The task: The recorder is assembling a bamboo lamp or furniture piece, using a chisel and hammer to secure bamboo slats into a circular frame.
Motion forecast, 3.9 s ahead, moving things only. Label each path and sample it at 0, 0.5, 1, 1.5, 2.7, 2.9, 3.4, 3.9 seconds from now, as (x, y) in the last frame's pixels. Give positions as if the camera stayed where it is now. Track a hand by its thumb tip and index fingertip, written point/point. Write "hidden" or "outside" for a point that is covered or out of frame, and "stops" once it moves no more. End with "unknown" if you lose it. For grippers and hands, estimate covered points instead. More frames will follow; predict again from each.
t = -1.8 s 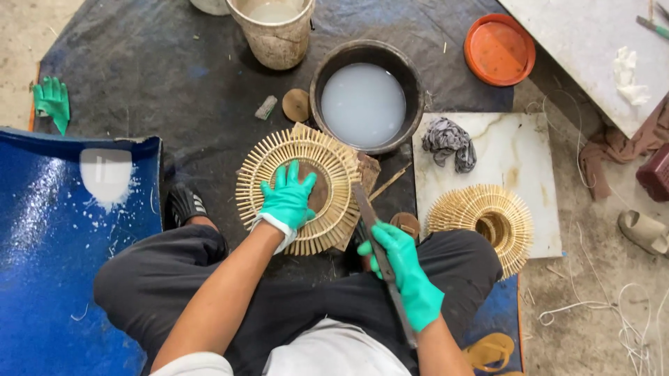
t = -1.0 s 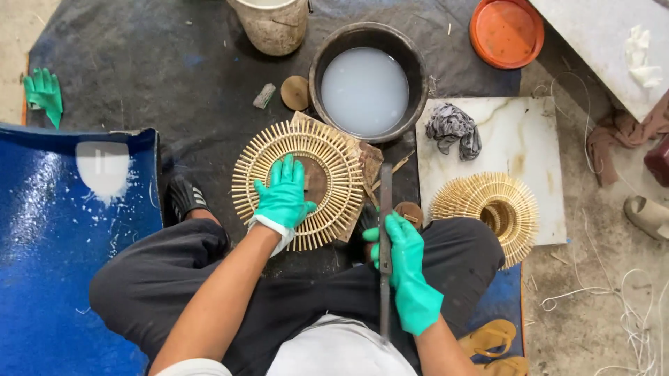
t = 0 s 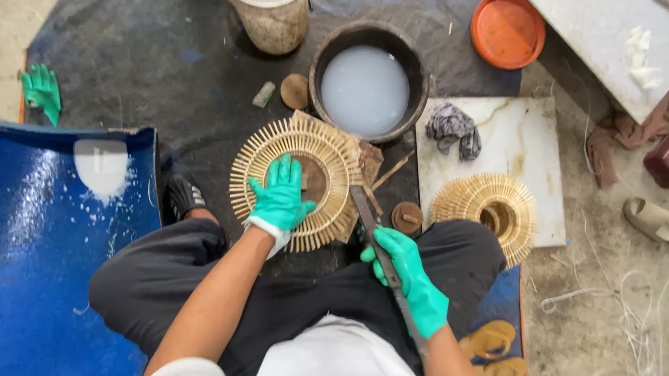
long dark metal blade: (387, 266) (379, 261) (366, 244) (381, 266) (416, 237) (408, 241) (407, 249) (397, 246)
left hand: (315, 205)/(295, 163) (315, 207)/(297, 162) (314, 209)/(299, 162) (314, 207)/(296, 162) (308, 204)/(300, 154) (303, 207)/(306, 158) (298, 209)/(316, 166) (308, 199)/(297, 154)
right hand: (380, 234)/(370, 232) (374, 223)/(366, 221) (367, 213)/(360, 204) (380, 230)/(370, 225) (368, 214)/(363, 197) (361, 222)/(355, 210) (365, 228)/(356, 216) (355, 229)/(349, 218)

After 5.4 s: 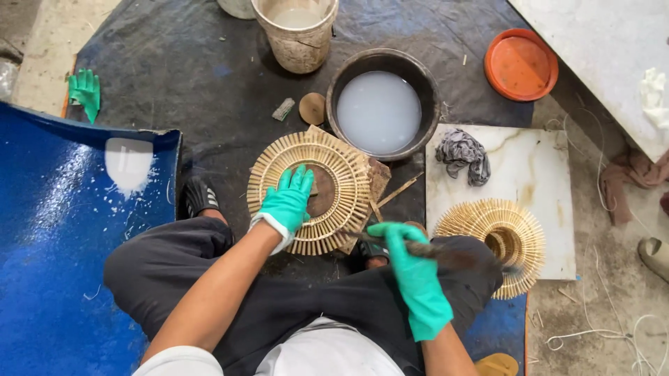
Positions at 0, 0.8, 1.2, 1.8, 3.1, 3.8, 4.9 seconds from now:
round bamboo slat frame with wooden disc: (309, 193) (306, 196) (304, 195) (305, 194) (287, 190) (288, 190) (297, 187)
long dark metal blade: (429, 251) (389, 273) (396, 284) (403, 263) (360, 186) stops
left hand: (308, 219)/(311, 173) (318, 219)/(306, 175) (318, 216)/(302, 172) (295, 200)/(290, 170) (277, 160)/(267, 165) (258, 186)/(253, 184) (279, 223)/(263, 190)
right hand: (388, 231)/(378, 227) (387, 239)/(375, 230) (390, 247)/(375, 244) (406, 209)/(396, 202) (294, 160)/(313, 169) (297, 159)/(320, 174) (364, 136)/(371, 149)

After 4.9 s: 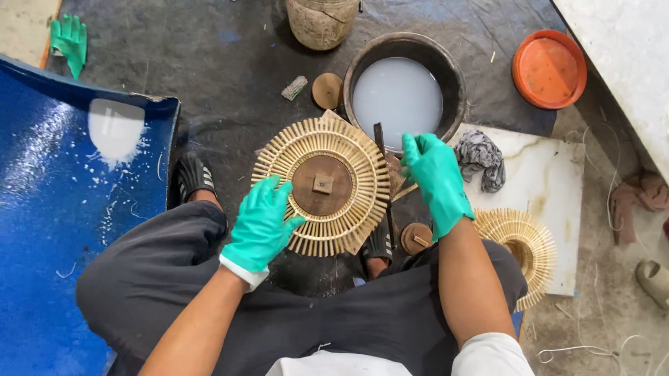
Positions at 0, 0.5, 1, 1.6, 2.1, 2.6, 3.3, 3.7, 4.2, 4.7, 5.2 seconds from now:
round bamboo slat frame with wooden disc: (322, 186) (315, 192) (320, 192) (313, 178) (305, 179) (304, 191) (314, 187) (300, 182) (303, 186) (297, 179) (303, 174)
long dark metal blade: (387, 186) (387, 186) (387, 186) (387, 186) (387, 186) (387, 186) (387, 186) (387, 186) (387, 186) (375, 186) (381, 162)
left hand: (299, 222)/(286, 186) (335, 229)/(324, 166) (315, 247)/(329, 220) (256, 189)/(250, 174) (256, 192)/(244, 180) (320, 220)/(324, 161) (301, 183)/(302, 160) (177, 165)/(226, 163) (242, 175)/(226, 167) (300, 199)/(287, 157) (318, 183)/(304, 148)
right hand: (404, 141)/(407, 154) (418, 148)/(422, 157) (435, 155)/(429, 163) (362, 173)/(357, 170) (347, 169)/(348, 164) (353, 183)/(357, 182) (386, 154)/(385, 152) (371, 160)/(363, 162) (372, 160)/(371, 165) (369, 195)/(396, 177) (377, 187)/(380, 200)

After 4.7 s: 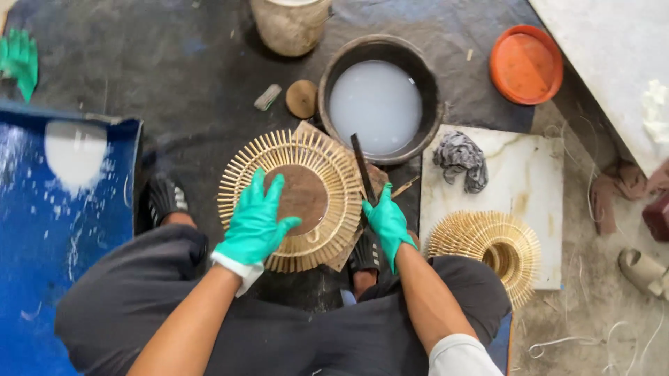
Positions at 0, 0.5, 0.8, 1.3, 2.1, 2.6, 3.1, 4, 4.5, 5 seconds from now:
round bamboo slat frame with wooden disc: (291, 200) (297, 199) (306, 198) (301, 205) (297, 199) (301, 200) (302, 197) (308, 197) (307, 197) (305, 206)
long dark metal blade: (370, 193) (380, 181) (371, 194) (389, 191) (395, 185) (389, 191) (395, 185) (397, 181) (397, 178) (457, 280)
thin wooden stick with notched end: hidden hidden (352, 213) (363, 210) (377, 206) (359, 210) (377, 202) (382, 202) (381, 202) (366, 259)
left hand: (295, 222)/(278, 177) (314, 208)/(297, 171) (325, 198)/(328, 194) (333, 222)/(316, 191) (314, 229)/(303, 176) (339, 217)/(344, 203) (317, 223)/(298, 175) (320, 230)/(312, 180) (320, 231)/(316, 182) (323, 231)/(317, 183)
right hand: (365, 203)/(392, 183) (379, 212)/(381, 222) (371, 227)/(374, 221) (381, 210)/(379, 210) (386, 203)/(399, 211) (377, 210)/(370, 201) (385, 201)/(393, 203) (391, 198)/(397, 200) (390, 198)/(395, 203) (393, 257)/(388, 240)

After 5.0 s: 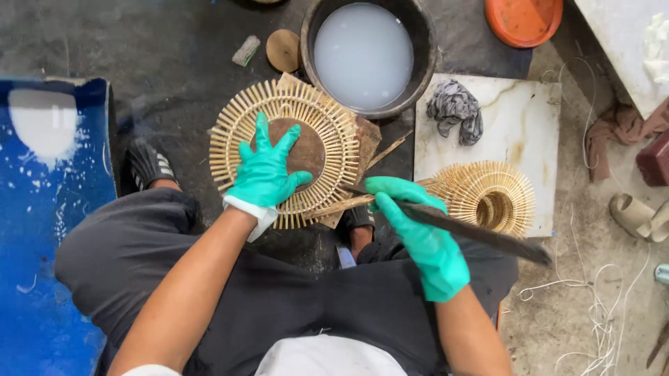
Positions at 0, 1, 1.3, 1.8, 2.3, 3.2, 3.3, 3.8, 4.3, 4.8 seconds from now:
long dark metal blade: (444, 221) (438, 228) (428, 144) (416, 142) (399, 145) (454, 143) (429, 136) (406, 137) (445, 179) (399, 138)
thin wooden stick with notched end: (350, 204) (339, 208) (380, 159) (374, 162) (364, 164) (388, 155) (383, 156) (363, 161) (350, 173) (363, 156)
left hand: (306, 181)/(296, 129) (305, 186)/(305, 134) (310, 185)/(300, 129) (305, 192)/(303, 136) (306, 184)/(297, 128) (308, 181)/(295, 129) (308, 187)/(297, 135) (297, 186)/(299, 135) (300, 190)/(303, 143) (303, 188)/(298, 134)
right hand: (378, 200)/(373, 183) (374, 200)/(367, 187) (393, 158)/(403, 162) (384, 158)/(391, 164) (372, 162)/(389, 169) (405, 154)/(408, 155) (393, 154)/(404, 161) (376, 158)/(387, 158) (369, 170)/(368, 160) (372, 153)/(384, 158)

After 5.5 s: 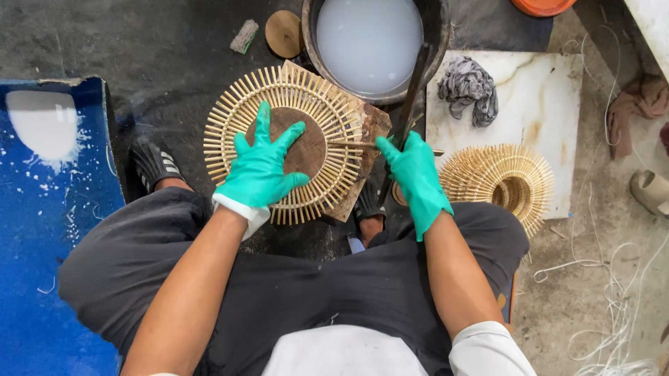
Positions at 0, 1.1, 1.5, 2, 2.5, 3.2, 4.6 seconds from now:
long dark metal blade: (403, 123) (384, 248) (383, 240) (419, 169) (405, 176) (386, 255) (495, 145)
thin wooden stick with notched end: (368, 145) (357, 246) (360, 236) (374, 172) (368, 161) (360, 247) (413, 183)
right hand: (379, 141)/(392, 143) (374, 223)/(365, 209) (372, 217)/(366, 200) (392, 170)/(424, 131) (389, 156)/(415, 122) (377, 231)/(382, 206) (439, 165)/(470, 132)

